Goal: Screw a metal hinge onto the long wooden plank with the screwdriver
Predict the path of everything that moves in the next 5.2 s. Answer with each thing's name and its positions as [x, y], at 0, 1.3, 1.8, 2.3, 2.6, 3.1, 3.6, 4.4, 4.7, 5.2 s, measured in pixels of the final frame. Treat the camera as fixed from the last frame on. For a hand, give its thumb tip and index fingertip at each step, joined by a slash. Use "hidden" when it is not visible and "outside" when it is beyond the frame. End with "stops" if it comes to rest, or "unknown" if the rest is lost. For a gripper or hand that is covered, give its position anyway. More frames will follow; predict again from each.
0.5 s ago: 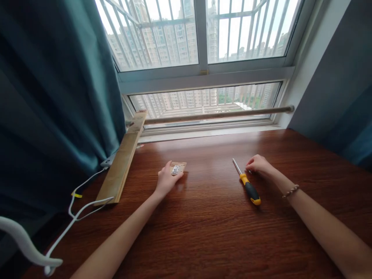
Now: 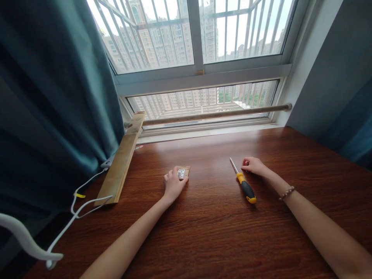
long wooden plank: [124, 157] [124, 157] [125, 159] [127, 160] [151, 149] [205, 154] [209, 159] [212, 165] [207, 164] [207, 164]
left hand: [186, 177]/[178, 168] [140, 159]/[120, 153] unknown
right hand: [242, 168]/[243, 167] [247, 162]/[248, 162] [195, 159]/[197, 160] [117, 191]/[131, 184] [150, 187]/[152, 180] [211, 183]/[208, 177] [218, 187]/[213, 181] [225, 188]/[225, 176] [218, 180]/[215, 167] [189, 169]/[192, 164]

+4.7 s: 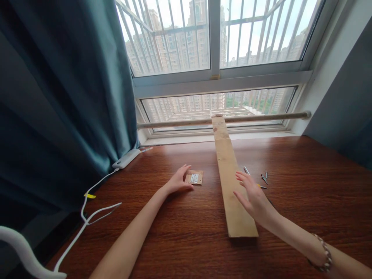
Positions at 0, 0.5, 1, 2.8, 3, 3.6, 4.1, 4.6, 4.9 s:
small square wood piece: [195, 177] [197, 175] [198, 170] [208, 160] [210, 157] [202, 161] [205, 160] [204, 158] [211, 148]
metal hinge: [195, 178] [200, 177] [213, 169] [226, 158] [227, 157] [230, 156] [220, 149] [215, 159] [220, 153]
left hand: [194, 187]/[193, 167] [199, 183]/[194, 168] [200, 181]/[193, 161] [185, 166]/[193, 165] [208, 144]/[205, 143] [201, 152]/[198, 156] [205, 153]/[203, 156] [205, 146]/[204, 153] [204, 146]/[211, 148]
right hand: [236, 191]/[233, 177] [204, 176]/[206, 170] [204, 171]/[206, 169] [217, 161]/[219, 160] [218, 159]/[220, 158] [226, 147]/[226, 156] [216, 151]/[220, 149] [211, 156]/[212, 156] [216, 149]/[217, 151]

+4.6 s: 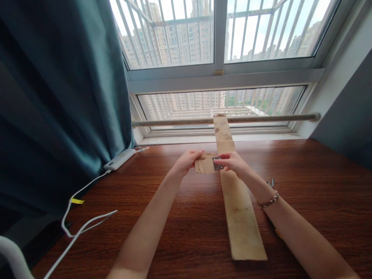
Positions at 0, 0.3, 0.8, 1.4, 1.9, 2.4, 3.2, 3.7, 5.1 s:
small square wood piece: [205, 164] [213, 152] [206, 160] [207, 161] stops
metal hinge: [217, 164] [222, 157] [216, 160] stops
small dark screw: hidden hidden hidden hidden hidden hidden [235, 156] [222, 155] hidden
left hand: [206, 150]/[206, 157] [206, 150]/[213, 152] [216, 161]/[212, 161] [218, 161]/[215, 162] stops
right hand: [214, 161]/[215, 161] [219, 154]/[219, 155] [225, 156]/[224, 153] [228, 172]/[220, 160] [227, 174]/[220, 162] [248, 166]/[244, 163] [238, 153]/[236, 152] [223, 155]/[220, 155] [275, 211]/[258, 209]

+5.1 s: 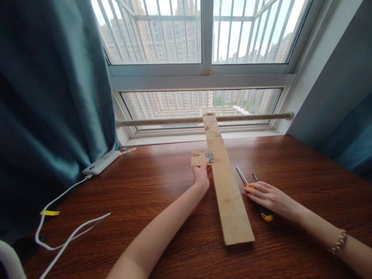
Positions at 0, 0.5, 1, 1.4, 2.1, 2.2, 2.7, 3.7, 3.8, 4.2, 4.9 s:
yellow and black screwdriver: [253, 194] [259, 131] [235, 130] [234, 133] [239, 137] [243, 135] [246, 172] [242, 177] stops
small dark screw: [255, 186] [255, 186] [255, 186] [255, 186] [255, 186] [255, 186] [255, 186] [255, 186] [255, 186] [237, 174] [208, 154]
right hand: [260, 198]/[246, 199] [256, 131]/[256, 130] [233, 131]/[235, 131] [230, 133]/[232, 134] [233, 133]/[235, 138] [238, 130]/[240, 136] [238, 162]/[241, 159] [236, 170]/[242, 170] [241, 175]/[247, 175] [252, 179]/[252, 180] [209, 152]/[208, 152]

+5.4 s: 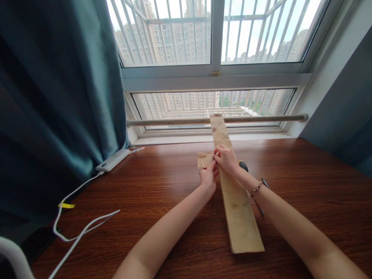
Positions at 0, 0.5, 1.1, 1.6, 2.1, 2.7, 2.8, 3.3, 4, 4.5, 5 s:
yellow and black screwdriver: [249, 182] [249, 182] [249, 182] [252, 174] [252, 134] [240, 136] [239, 136] [234, 136] [231, 139] stops
right hand: [215, 155]/[215, 156] [216, 155]/[214, 154] [230, 152]/[232, 153] [247, 165]/[251, 168] [253, 131]/[252, 133] [241, 133]/[242, 135] [238, 135]/[241, 133] [232, 142]/[237, 135] [229, 144]/[233, 140] [228, 142]/[237, 142] [229, 141]/[237, 139]

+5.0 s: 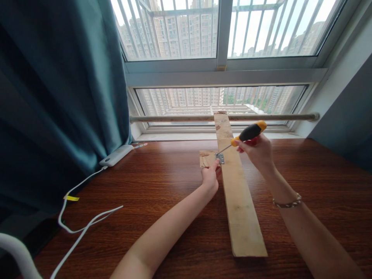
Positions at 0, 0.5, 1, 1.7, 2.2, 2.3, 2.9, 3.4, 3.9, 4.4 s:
yellow and black screwdriver: [240, 139] [255, 134] [260, 174] [258, 180] [259, 179] [259, 179] [260, 183] [260, 183] [260, 183] hidden
small dark screw: hidden hidden hidden hidden hidden hidden hidden [264, 162] [227, 153] [223, 155]
right hand: [234, 140]/[242, 138] [257, 127]/[256, 136] [249, 161]/[251, 157] [247, 169]/[248, 159] [247, 170]/[250, 163] [247, 171]/[250, 165] [267, 179]/[268, 178] [263, 164]/[261, 164] [227, 152]/[224, 153] [223, 153]/[222, 157]

